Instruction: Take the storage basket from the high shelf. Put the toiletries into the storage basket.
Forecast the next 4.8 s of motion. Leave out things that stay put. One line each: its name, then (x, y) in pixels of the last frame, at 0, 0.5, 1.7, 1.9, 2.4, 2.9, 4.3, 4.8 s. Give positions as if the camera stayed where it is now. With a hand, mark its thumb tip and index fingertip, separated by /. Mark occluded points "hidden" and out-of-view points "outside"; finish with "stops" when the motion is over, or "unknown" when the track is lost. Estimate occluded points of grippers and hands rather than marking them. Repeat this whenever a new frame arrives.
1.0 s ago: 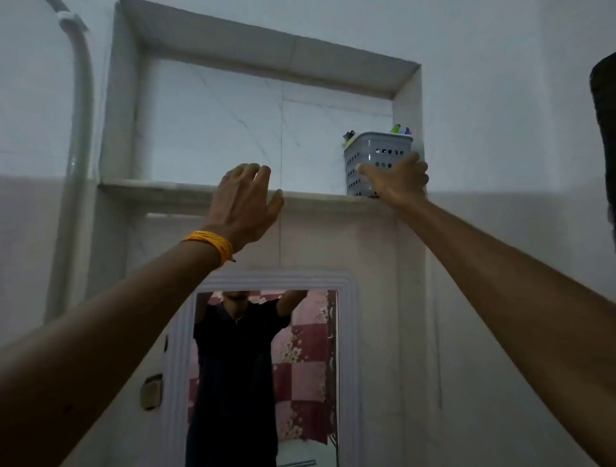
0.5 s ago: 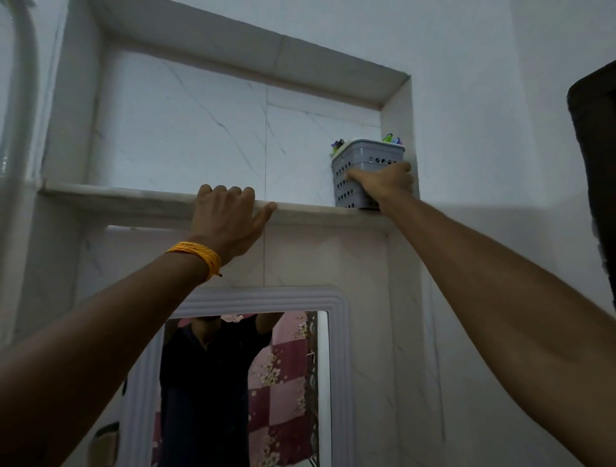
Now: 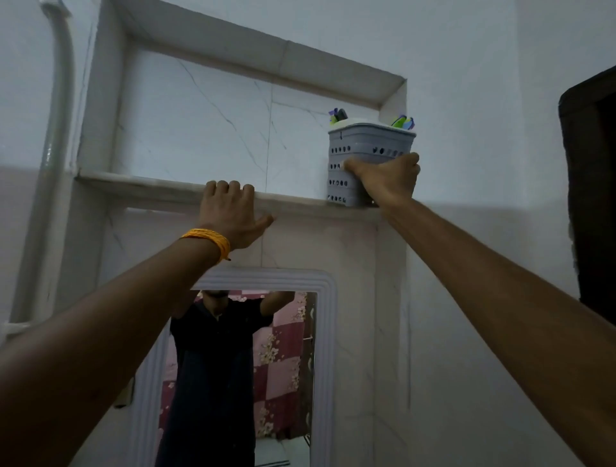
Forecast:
gray perforated storage basket: (368, 162) (346, 329) outside outside outside outside outside outside
left hand: (274, 215)/(244, 198) (268, 355)/(253, 322) outside outside outside outside outside outside
right hand: (343, 162)/(395, 160) (321, 337)/(372, 308) outside outside outside outside outside outside

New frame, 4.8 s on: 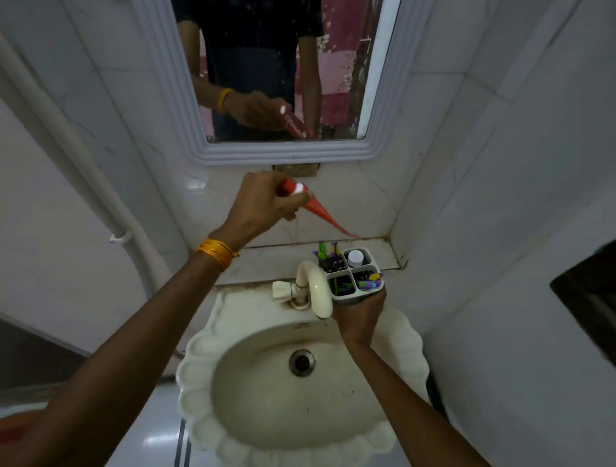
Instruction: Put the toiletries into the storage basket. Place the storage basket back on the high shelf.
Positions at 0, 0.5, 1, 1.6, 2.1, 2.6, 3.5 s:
gray perforated storage basket: (351, 275) (357, 276) (359, 276) (361, 266) (438, 107) outside hidden
orange-red toothpaste tube with red cap: (316, 207) (341, 272) (347, 284) (346, 270) stops
left hand: (309, 193)/(299, 196) (348, 256)/(326, 252) (347, 274)/(336, 262) (329, 217)/(305, 225) (332, 12)/(303, 49) outside unknown
right hand: (319, 300)/(369, 274) (322, 293)/(373, 277) (326, 291)/(371, 281) (331, 284)/(374, 262) (400, 113)/(471, 86) outside unknown

